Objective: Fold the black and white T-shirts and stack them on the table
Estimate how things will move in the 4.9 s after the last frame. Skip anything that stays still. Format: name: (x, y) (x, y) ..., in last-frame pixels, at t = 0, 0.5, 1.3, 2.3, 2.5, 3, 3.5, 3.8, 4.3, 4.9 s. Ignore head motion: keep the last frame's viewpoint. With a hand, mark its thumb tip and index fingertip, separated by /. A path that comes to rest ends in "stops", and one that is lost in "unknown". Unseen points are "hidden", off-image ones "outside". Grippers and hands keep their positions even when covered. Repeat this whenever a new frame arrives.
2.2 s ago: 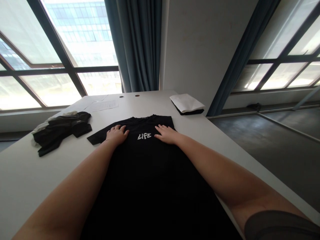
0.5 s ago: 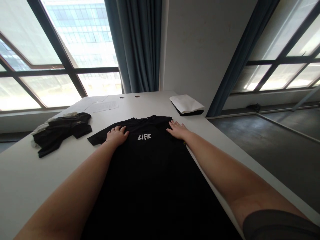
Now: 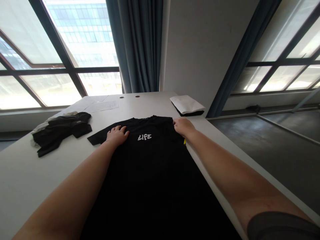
black T-shirt with white and yellow print: (149, 171) (150, 171) (149, 171) (150, 165) (152, 165) (155, 165) (154, 165) (158, 164) (159, 163) (147, 171)
right hand: (175, 126)/(174, 123) (179, 141)/(185, 140) (181, 139)/(186, 139) (174, 121)/(172, 119) (175, 125)/(174, 125) (177, 133)/(176, 134) (182, 136)/(182, 134) (183, 135)/(181, 136) (181, 135)/(181, 135) (171, 148)/(167, 138)

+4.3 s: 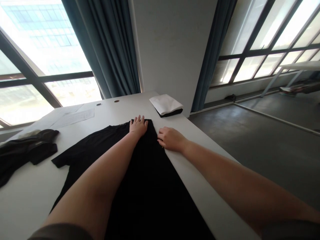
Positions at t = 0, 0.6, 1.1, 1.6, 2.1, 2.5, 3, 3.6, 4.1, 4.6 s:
black T-shirt with white and yellow print: (138, 177) (125, 188) (125, 189) (126, 187) (125, 189) (126, 187) (126, 187) (132, 182) (132, 181) (134, 181)
left hand: (147, 122)/(144, 117) (67, 163)/(64, 157) (68, 160)/(70, 158) (71, 160)/(73, 154) (70, 159)/(68, 150) (90, 166)/(95, 154) (84, 168)/(89, 166) (113, 148)/(110, 139) (105, 137)/(97, 134) (106, 137)/(105, 132)
right hand: (158, 140)/(159, 139) (149, 157)/(145, 145) stops

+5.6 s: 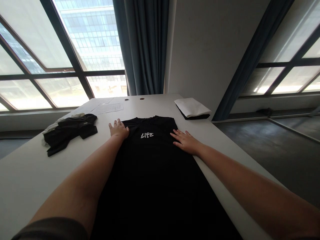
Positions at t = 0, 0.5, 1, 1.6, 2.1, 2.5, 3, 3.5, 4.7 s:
black T-shirt with white and yellow print: (153, 171) (150, 176) (150, 176) (150, 176) (143, 172) (137, 170) (147, 169) (161, 166) (161, 165)
left hand: (129, 126)/(125, 122) (126, 171)/(127, 155) (127, 162)/(127, 149) (97, 200)/(96, 179) (85, 208)/(85, 210) (71, 222)/(73, 227) outside unknown
right hand: (173, 143)/(170, 134) (176, 165)/(172, 150) (171, 159)/(168, 146) (185, 176)/(178, 161) (124, 129)/(127, 129) (121, 126)/(122, 120) (133, 115)/(133, 116) (146, 122)/(148, 120) (156, 116)/(156, 114)

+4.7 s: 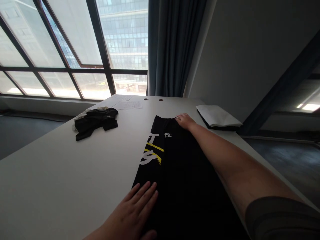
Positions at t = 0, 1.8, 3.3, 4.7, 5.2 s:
black T-shirt with white and yellow print: (178, 172) (165, 176) (166, 172) (167, 174) (167, 169)
left hand: (150, 232)/(161, 194) outside outside/(149, 233) outside outside
right hand: (176, 119)/(176, 117) (163, 125)/(166, 121) outside/(176, 231) (166, 130)/(164, 129) (162, 123)/(162, 121)

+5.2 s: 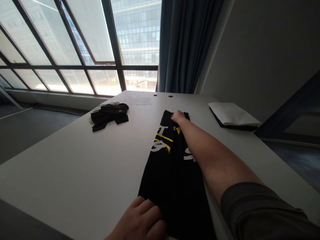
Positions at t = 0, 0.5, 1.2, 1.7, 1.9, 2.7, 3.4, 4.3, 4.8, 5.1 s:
black T-shirt with white and yellow print: (175, 163) (176, 162) (176, 163) (173, 163) (173, 163) (173, 163) (173, 163) (176, 166) (184, 181) (183, 175)
left hand: (161, 222)/(158, 231) (171, 224)/(169, 221) (160, 233)/(177, 206) (163, 162)/(167, 154) (173, 125)/(172, 120) unknown
right hand: (171, 120)/(172, 118) (174, 117)/(173, 116) (176, 120)/(177, 121) (172, 124)/(177, 121) (178, 125)/(180, 120) (177, 125)/(179, 120) (180, 179)/(175, 161) (205, 223)/(183, 211) outside (204, 185)/(214, 198)

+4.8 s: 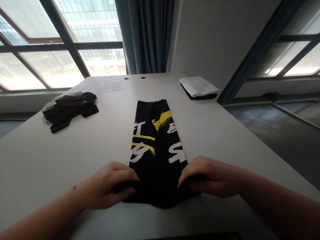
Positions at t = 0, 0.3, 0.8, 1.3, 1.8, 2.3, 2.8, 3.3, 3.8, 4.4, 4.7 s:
black T-shirt with white and yellow print: (157, 152) (157, 148) (157, 147) (158, 149) (161, 158) (161, 158) (157, 155) (158, 152) (160, 165) stops
left hand: (133, 190)/(140, 188) (136, 156)/(134, 156) (135, 149)/(136, 147) (134, 149)/(136, 143) (143, 156)/(144, 140) (138, 166)/(142, 148) (145, 109)/(145, 107) (143, 103)/(145, 98) (136, 144)/(143, 141) (151, 133)/(151, 123) (148, 131)/(145, 121)
right hand: (188, 189)/(184, 195) (177, 150)/(186, 158) (176, 150)/(177, 149) (179, 145)/(182, 147) (165, 157)/(161, 141) (167, 164)/(162, 147) (161, 110)/(161, 106) (167, 102)/(163, 96) (181, 137)/(169, 135) (170, 129)/(164, 125) (170, 132)/(165, 124)

